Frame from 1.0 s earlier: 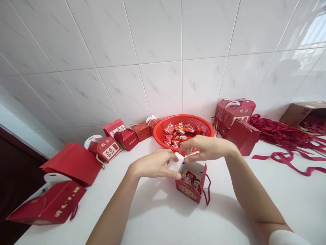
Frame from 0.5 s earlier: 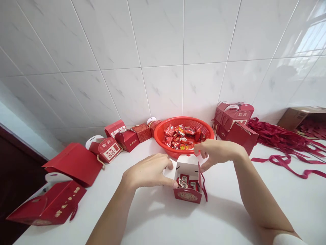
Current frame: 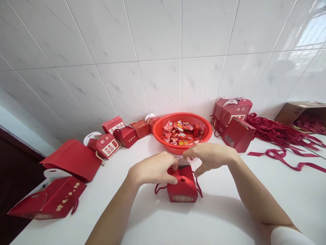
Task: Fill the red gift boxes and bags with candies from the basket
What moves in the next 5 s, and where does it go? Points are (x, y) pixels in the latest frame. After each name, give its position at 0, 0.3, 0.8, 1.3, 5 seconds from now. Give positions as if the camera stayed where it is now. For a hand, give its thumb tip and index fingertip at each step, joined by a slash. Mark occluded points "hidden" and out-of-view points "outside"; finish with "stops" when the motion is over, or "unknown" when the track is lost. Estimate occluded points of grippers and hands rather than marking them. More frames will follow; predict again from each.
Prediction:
red gift box with round gold emblem: (182, 185) (179, 188) (179, 189) (173, 172) (235, 138)
red double-happiness box with rope handles: (106, 146) (106, 146) (106, 146) (106, 146) (129, 153)
left hand: (176, 182)/(173, 178) (175, 183)/(167, 170) (176, 182)/(174, 174) (164, 163)/(167, 162) (134, 137)/(131, 138)
right hand: (195, 175)/(190, 165) (196, 186)/(186, 175) (199, 190)/(194, 182) (196, 182)/(188, 176) (208, 123)/(206, 121)

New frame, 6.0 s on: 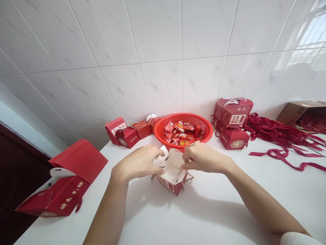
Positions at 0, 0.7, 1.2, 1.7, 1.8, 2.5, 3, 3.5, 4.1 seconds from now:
red double-happiness box with rope handles: (173, 175) (179, 180) (180, 177) (181, 174) stops
left hand: (164, 170)/(166, 161) (165, 186)/(178, 162) unknown
right hand: (183, 168)/(190, 170) (192, 190)/(198, 173) (191, 145)/(191, 144) (188, 147)/(183, 145) (190, 145)/(185, 142) (190, 126)/(191, 125) (185, 138)/(184, 137) (193, 146)/(188, 143) (185, 129)/(189, 130)

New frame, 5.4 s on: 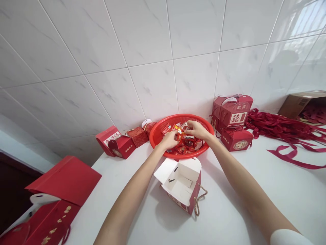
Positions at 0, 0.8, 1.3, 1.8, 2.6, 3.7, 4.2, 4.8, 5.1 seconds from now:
left hand: (176, 142)/(180, 136) (173, 157)/(174, 151) unknown
right hand: (184, 131)/(189, 129) (183, 133)/(188, 131) (185, 132)/(188, 131) (185, 132)/(188, 130) (185, 131)/(188, 131) (187, 122)/(188, 123) (183, 126)/(182, 126) (183, 125)/(185, 126) (188, 120)/(190, 123)

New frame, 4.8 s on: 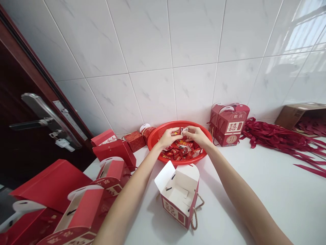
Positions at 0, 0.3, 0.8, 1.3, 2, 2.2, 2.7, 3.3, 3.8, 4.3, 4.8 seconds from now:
red double-happiness box with rope handles: (180, 197) (180, 197) (180, 197) (180, 197) (180, 197) (180, 197) (180, 197) (180, 202) (181, 207) stops
red and gold candy packets: hidden hidden hidden (173, 140) (164, 153) (165, 154) (180, 168) (180, 206) hidden hidden hidden
handful of small wrapped candies: (185, 131) (190, 129) (192, 127) (188, 132) (178, 197) (177, 206) (177, 206) hidden hidden hidden hidden
left hand: (186, 137)/(187, 131) (185, 136)/(188, 127) (184, 153)/(187, 146) (174, 136)/(173, 126) (162, 149)/(164, 137) (163, 150)/(165, 139) (167, 175)/(167, 173) (162, 217)/(163, 195) outside/(177, 221) (177, 213)/(166, 193) (176, 215)/(171, 195)
right hand: (181, 132)/(183, 133) (186, 128)/(188, 130) (187, 125)/(189, 128) (183, 131)/(184, 138) (179, 179)/(188, 183) (177, 166)/(186, 170) (181, 167)/(175, 151) (194, 188)/(195, 176) (191, 192)/(196, 175) (190, 194)/(187, 182) (193, 200)/(197, 197)

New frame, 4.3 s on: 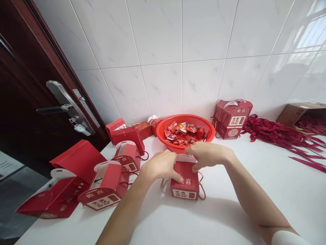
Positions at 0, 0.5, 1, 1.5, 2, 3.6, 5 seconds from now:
red double-happiness box with rope handles: (185, 180) (185, 182) (185, 175) (190, 167) (206, 161) hidden (248, 129)
red gift bag with oval window: (127, 137) (127, 137) (127, 137) (127, 137) (127, 137) (127, 137) (182, 160)
left hand: (184, 182)/(175, 169) (183, 183)/(178, 171) (185, 175)/(178, 163) (194, 152)/(193, 132) (202, 162)/(203, 131) (165, 138)/(166, 133) (166, 152)/(166, 162)
right hand: (194, 170)/(191, 162) (197, 173)/(200, 172) (205, 166)/(203, 163) (194, 149)/(197, 153) (211, 133)/(214, 139) unknown

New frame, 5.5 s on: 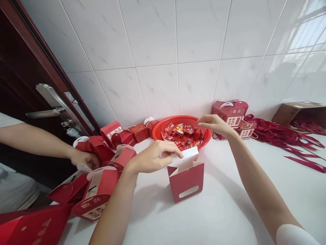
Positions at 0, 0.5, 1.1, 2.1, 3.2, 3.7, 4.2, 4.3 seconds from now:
bunch of red and white wrapped candies: hidden hidden hidden (178, 132) (173, 130) (170, 129) stops
left hand: (171, 158)/(183, 162) (175, 140)/(181, 140) (180, 142)/(182, 143) (179, 137)/(178, 130) (180, 132)/(179, 132) (176, 128)/(173, 130) stops
right hand: (197, 125)/(196, 126) (190, 129)/(188, 126) (190, 138)/(188, 137) (183, 131)/(182, 126) (182, 131)/(183, 129) (185, 143)/(182, 139) (182, 142)/(185, 139) (182, 141)/(184, 139)

